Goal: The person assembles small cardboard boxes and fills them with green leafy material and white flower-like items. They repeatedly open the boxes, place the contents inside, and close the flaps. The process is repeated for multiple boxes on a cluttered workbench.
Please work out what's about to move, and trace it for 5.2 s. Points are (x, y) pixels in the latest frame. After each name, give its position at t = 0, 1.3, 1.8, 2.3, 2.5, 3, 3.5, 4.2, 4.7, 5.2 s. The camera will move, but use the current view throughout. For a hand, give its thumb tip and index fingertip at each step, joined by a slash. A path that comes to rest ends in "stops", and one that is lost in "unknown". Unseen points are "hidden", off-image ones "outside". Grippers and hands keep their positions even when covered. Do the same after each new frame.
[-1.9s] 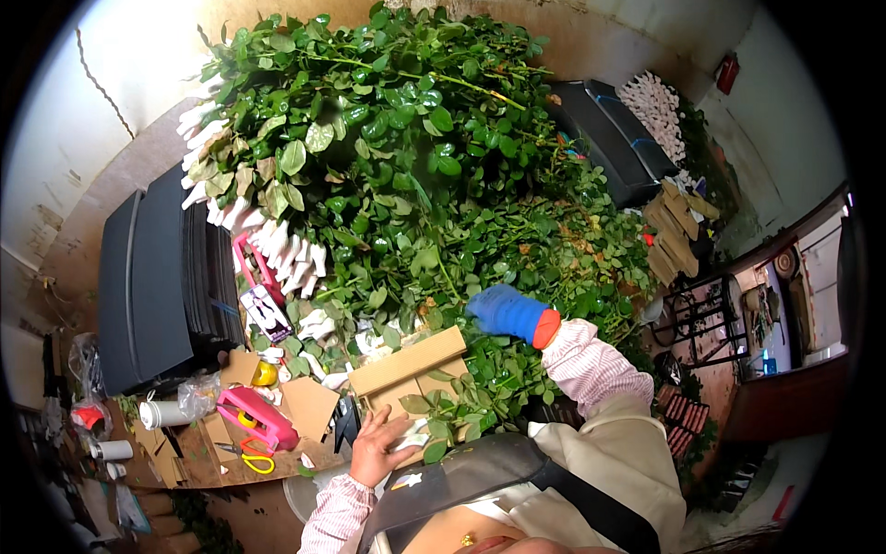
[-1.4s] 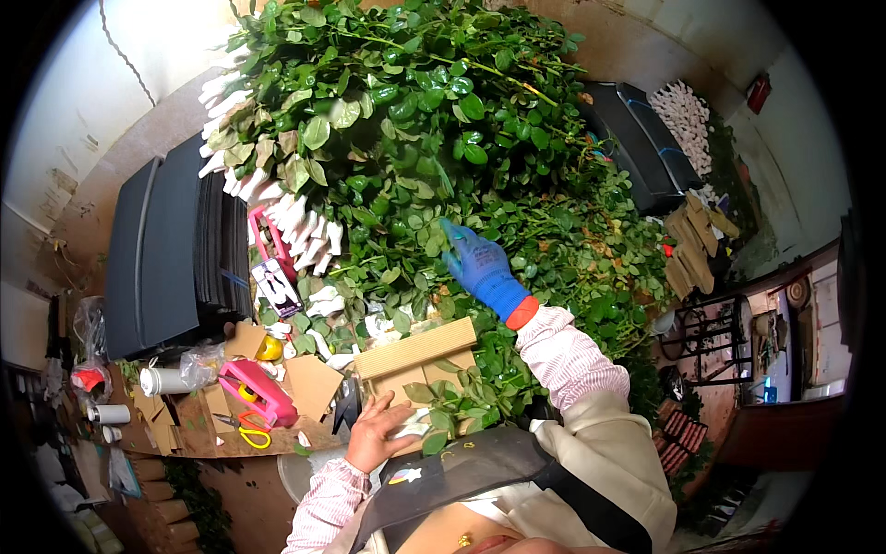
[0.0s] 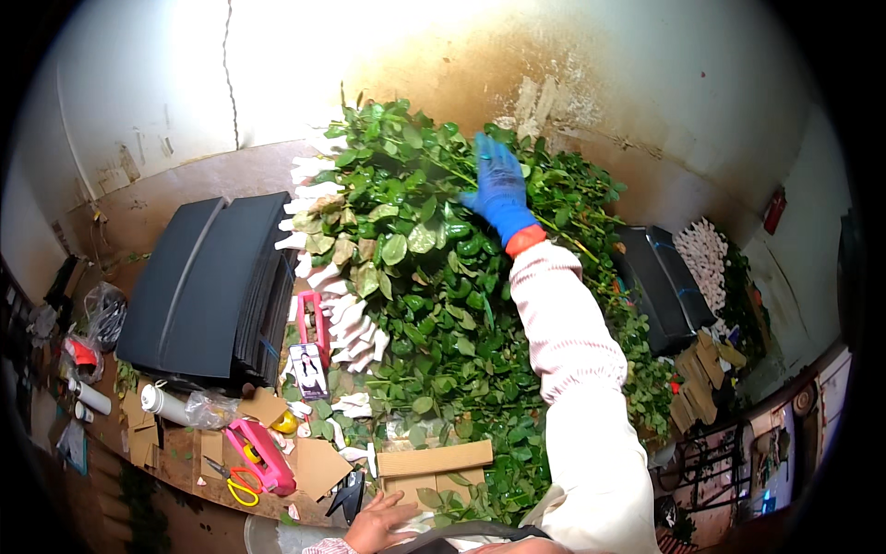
leafy rose stem: hidden (458, 412) (445, 387) (443, 383) (444, 380) (443, 374) (487, 489) (481, 494) stops
leafy rose stem: hidden hidden hidden hidden hidden hidden (461, 398) (457, 398) (480, 483) (486, 485)
leafy rose stem: hidden hidden hidden hidden hidden hidden hidden (448, 408) (461, 455) (475, 424)
white foam bud sleeve: hidden hidden hidden hidden hidden hidden hidden hidden (382, 467) (410, 427)
left hand: (414, 532)/(418, 510) (414, 525)/(415, 510) (417, 521)/(418, 510) (417, 521)/(416, 510) (416, 522)/(416, 510) (417, 520)/(416, 509) (417, 521)/(411, 492) (415, 507)/(413, 499) (414, 507)/(407, 485) (416, 505)/(410, 485)
right hand: (463, 185)/(476, 149) (497, 407)/(489, 389) (520, 383)/(508, 363) (521, 374)/(523, 354) (503, 382)/(502, 365) (539, 366)/(531, 344) (561, 472)/(543, 464) (542, 391)/(528, 372) (576, 452)/(571, 440) (558, 455)/(546, 441)

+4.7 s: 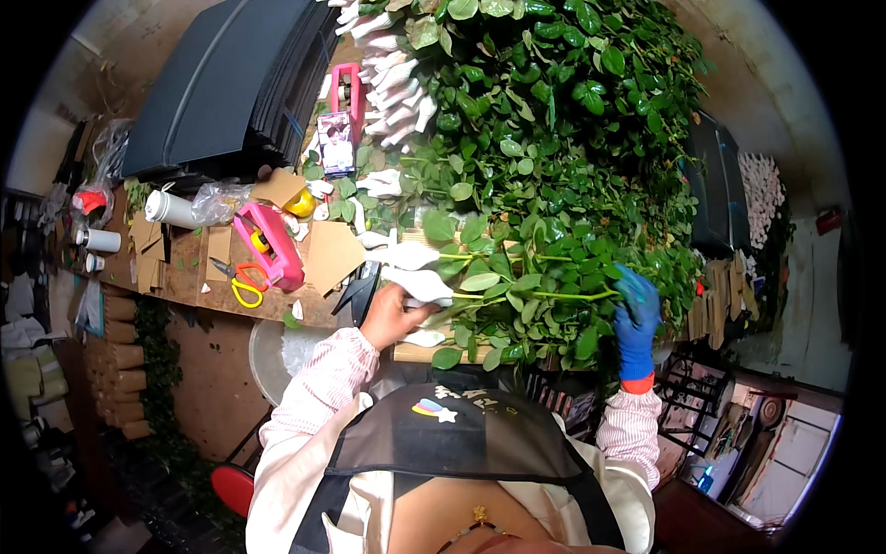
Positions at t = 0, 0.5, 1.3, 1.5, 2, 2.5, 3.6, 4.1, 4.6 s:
leafy rose stem: (498, 258) (521, 226) (555, 275) (502, 290) (506, 276) (493, 275) (495, 283) stops
white foam bud sleeve: (407, 255) (448, 212) (494, 285) (434, 296) (439, 270) (427, 275) hidden hidden hidden
white foam bud sleeve: hidden hidden hidden hidden (434, 318) (434, 318) (434, 318) (428, 318) (375, 329)
left hand: (431, 312)/(429, 284) (435, 309)/(434, 282) (437, 309)/(431, 270) (436, 308)/(430, 269) (443, 302)/(429, 273) (392, 278)/(397, 285) (420, 294)/(415, 300) (427, 320)/(414, 318) (390, 332)/(379, 331)
right hand: (617, 299)/(617, 281) (589, 297)/(582, 276) (605, 285)/(593, 259) (576, 298)/(559, 277) (468, 282)/(477, 270) (469, 283)/(475, 275) (461, 299)/(481, 273) (461, 324)/(472, 313) (456, 334)/(468, 321)

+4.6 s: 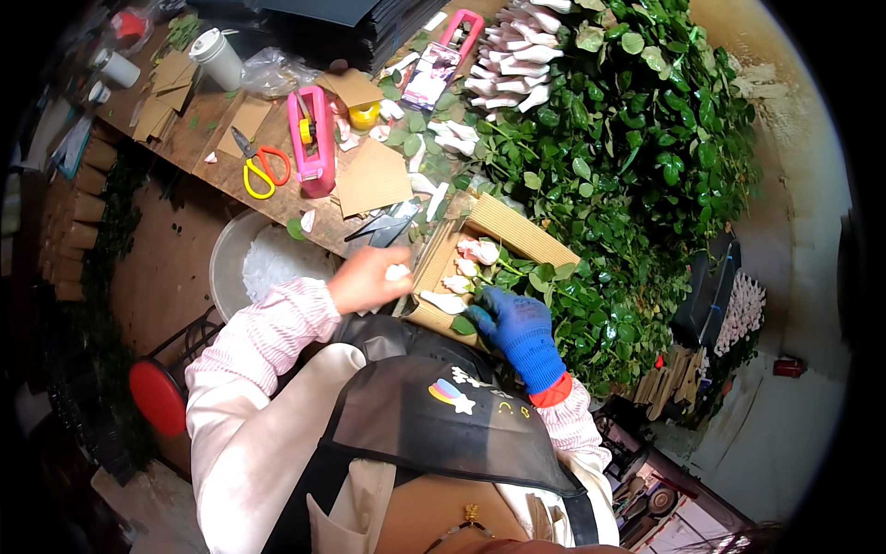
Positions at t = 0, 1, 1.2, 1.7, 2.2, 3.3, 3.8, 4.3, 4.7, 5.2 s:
flat cardboard insert: (371, 177) (371, 177) (371, 177) (371, 177) (371, 177) (371, 177) (371, 177) (381, 172) (479, 276) (471, 285)
left hand: (408, 282)/(396, 277) (444, 309)/(451, 245) (440, 309)/(450, 245) (448, 294)/(447, 253) (447, 289)/(451, 261) (464, 271)/(458, 247) (466, 270)/(459, 245) (367, 197)/(368, 169) (450, 270)/(448, 272) (456, 307)/(495, 248)
right hand: (472, 311)/(487, 303) (461, 313)/(468, 306) (468, 306)/(477, 298) (474, 293)/(482, 283) (465, 289)/(472, 277) (493, 282)/(495, 259) (484, 276)/(486, 249) (501, 288)/(513, 256) (495, 281)/(491, 267) (485, 275)/(492, 283)

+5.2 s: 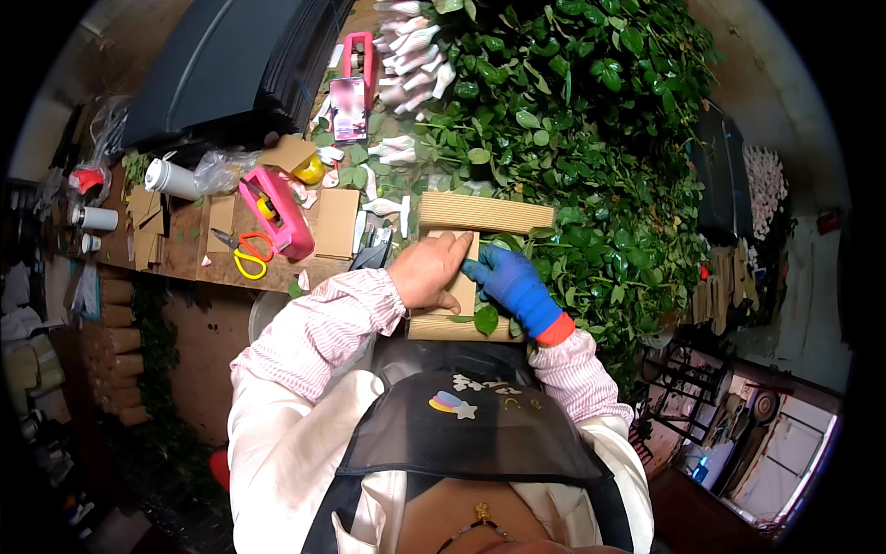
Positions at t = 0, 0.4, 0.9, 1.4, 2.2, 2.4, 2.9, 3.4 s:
flat cardboard insert: (460, 281) (458, 284) (458, 266) (440, 246) hidden hidden hidden hidden
black stapler: (371, 252) (371, 252) (371, 252) (371, 252) (371, 252) (371, 252) (375, 255) (403, 279)
left hand: (454, 308)/(466, 237) (448, 308)/(460, 243) (452, 265)/(459, 241) (448, 306)/(464, 283) (429, 297)/(419, 303) (433, 297)/(428, 306) (376, 285)/(362, 256) (383, 309)/(392, 280)
right hand: (471, 266)/(483, 270) (504, 353)/(506, 338) (469, 284)/(469, 265) (471, 246)/(471, 233) (485, 290)/(467, 259) stops

